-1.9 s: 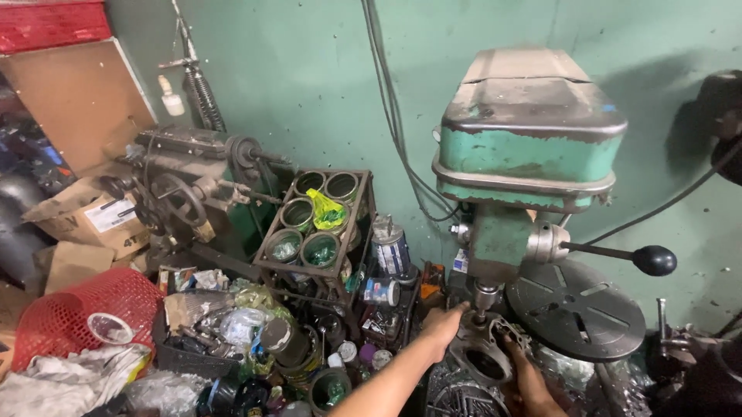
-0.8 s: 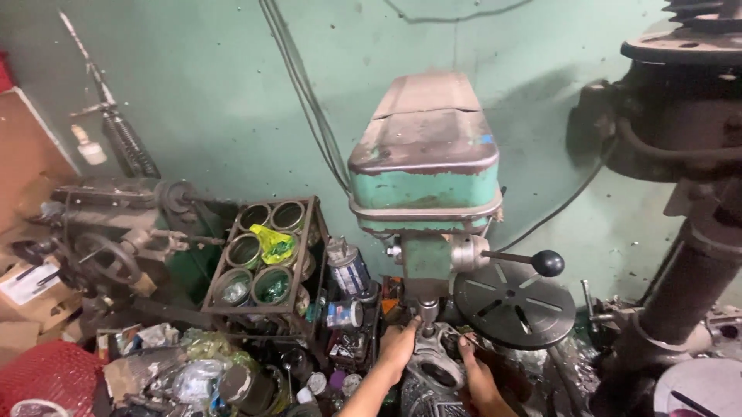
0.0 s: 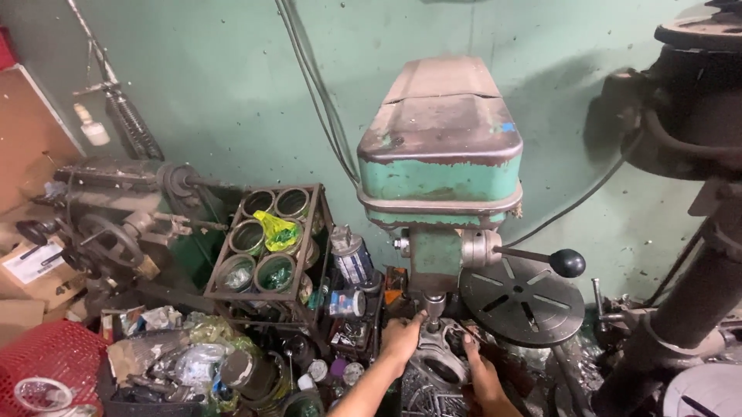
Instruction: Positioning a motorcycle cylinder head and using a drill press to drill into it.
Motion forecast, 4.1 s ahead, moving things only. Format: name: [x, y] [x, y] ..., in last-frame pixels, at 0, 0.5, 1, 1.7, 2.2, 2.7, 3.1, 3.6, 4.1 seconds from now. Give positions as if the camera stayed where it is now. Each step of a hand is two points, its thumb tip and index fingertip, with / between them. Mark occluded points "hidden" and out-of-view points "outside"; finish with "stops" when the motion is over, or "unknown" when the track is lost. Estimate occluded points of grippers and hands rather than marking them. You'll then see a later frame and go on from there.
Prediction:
left hand: [423, 312]/[421, 330] [424, 314]/[424, 337] [427, 306]/[412, 330] outside outside outside [400, 328]/[373, 321] [414, 320]/[432, 342] [416, 318]/[421, 334]
right hand: [467, 333]/[462, 354] [466, 335]/[464, 355] [471, 333]/[466, 350] [482, 343]/[482, 366] unknown

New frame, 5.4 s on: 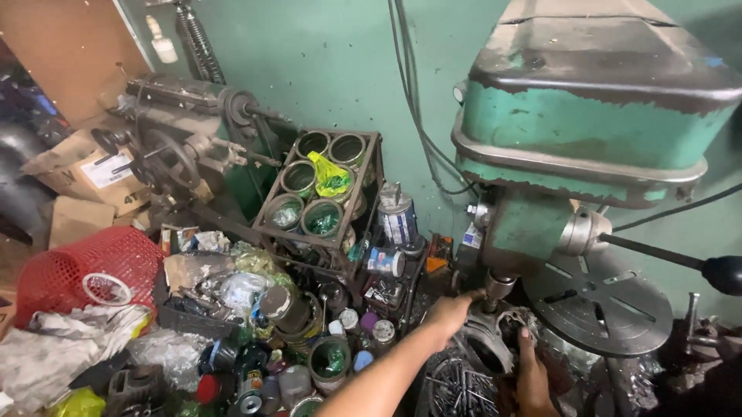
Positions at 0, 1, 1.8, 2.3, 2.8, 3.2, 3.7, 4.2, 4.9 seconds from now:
left hand: [471, 293]/[472, 316] [484, 286]/[464, 307] [482, 289]/[463, 309] [481, 290]/[462, 307] [483, 289]/[467, 317] [483, 289]/[462, 299] [485, 288]/[469, 298] [483, 291]/[462, 284] [478, 289]/[467, 308]
right hand: [525, 328]/[511, 346] [529, 324]/[513, 352] [525, 323]/[516, 354] [505, 381]/[526, 322] [517, 324]/[520, 354] [523, 320]/[513, 347] [521, 326]/[514, 343] [519, 328]/[502, 369] [517, 325]/[515, 360]

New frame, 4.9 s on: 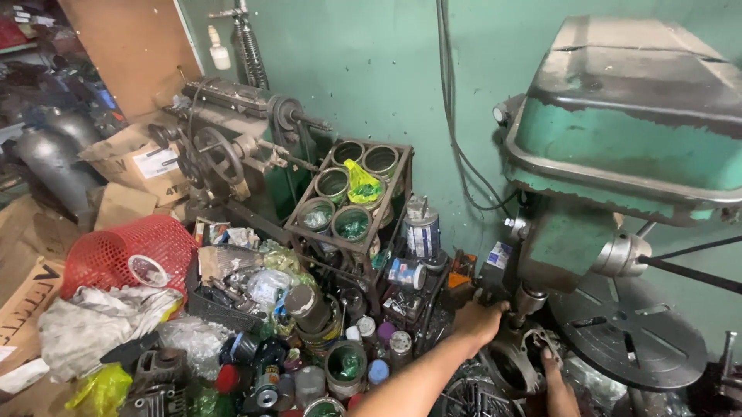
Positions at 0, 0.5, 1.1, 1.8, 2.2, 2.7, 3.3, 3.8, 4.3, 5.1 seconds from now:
right hand: [544, 342]/[539, 379] [541, 361]/[544, 365] [547, 347]/[525, 377] [550, 346]/[533, 371] [550, 343]/[529, 375] [551, 341]/[528, 381] [551, 340]/[526, 375] [551, 342]/[538, 367] [547, 345]/[522, 374] [548, 344]/[539, 368]

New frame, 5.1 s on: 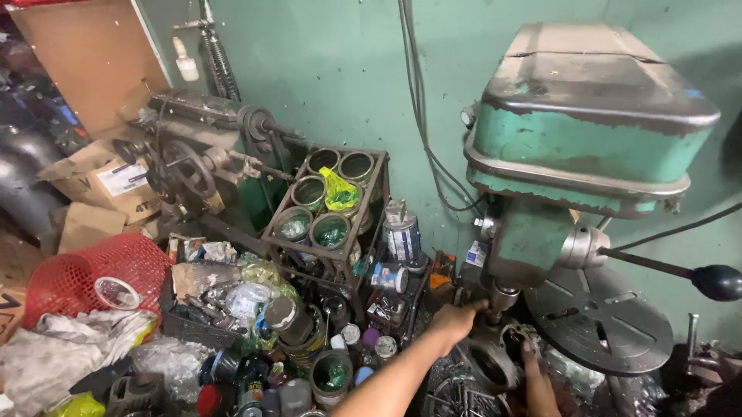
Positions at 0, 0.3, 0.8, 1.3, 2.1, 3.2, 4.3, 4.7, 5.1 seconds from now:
right hand: [525, 337]/[518, 362] [526, 336]/[515, 367] [524, 337]/[511, 365] [528, 339]/[513, 383] [526, 335]/[511, 368] [525, 341]/[509, 366] [531, 336]/[513, 372] [525, 341]/[504, 374] [530, 333]/[521, 368]

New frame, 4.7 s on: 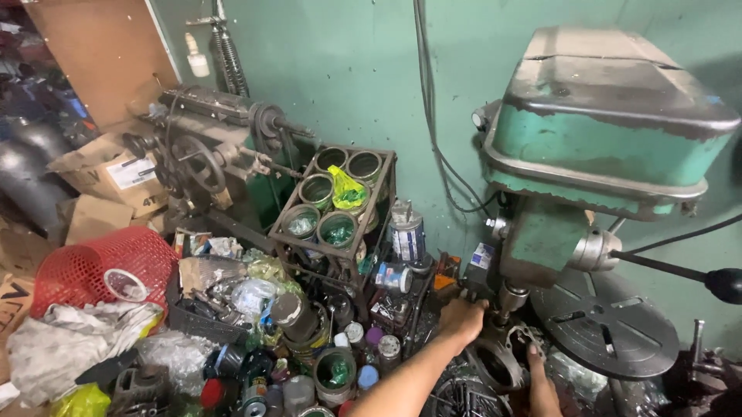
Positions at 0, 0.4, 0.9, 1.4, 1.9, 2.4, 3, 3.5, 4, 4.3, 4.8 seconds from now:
left hand: [485, 300]/[479, 322] [487, 301]/[477, 312] [485, 300]/[478, 315] [484, 296]/[479, 326] [485, 298]/[479, 321] [479, 296]/[467, 311] [481, 295]/[474, 315] [479, 289]/[464, 311] [486, 294]/[464, 315] stops
right hand: [531, 342]/[509, 375] [536, 334]/[526, 370] [534, 338]/[524, 369] [535, 340]/[519, 373] [536, 340]/[535, 355] [539, 335]/[530, 367] [537, 334]/[532, 367] [539, 334]/[529, 363] [536, 335]/[510, 373] [533, 335]/[533, 374] [532, 336]/[515, 368]

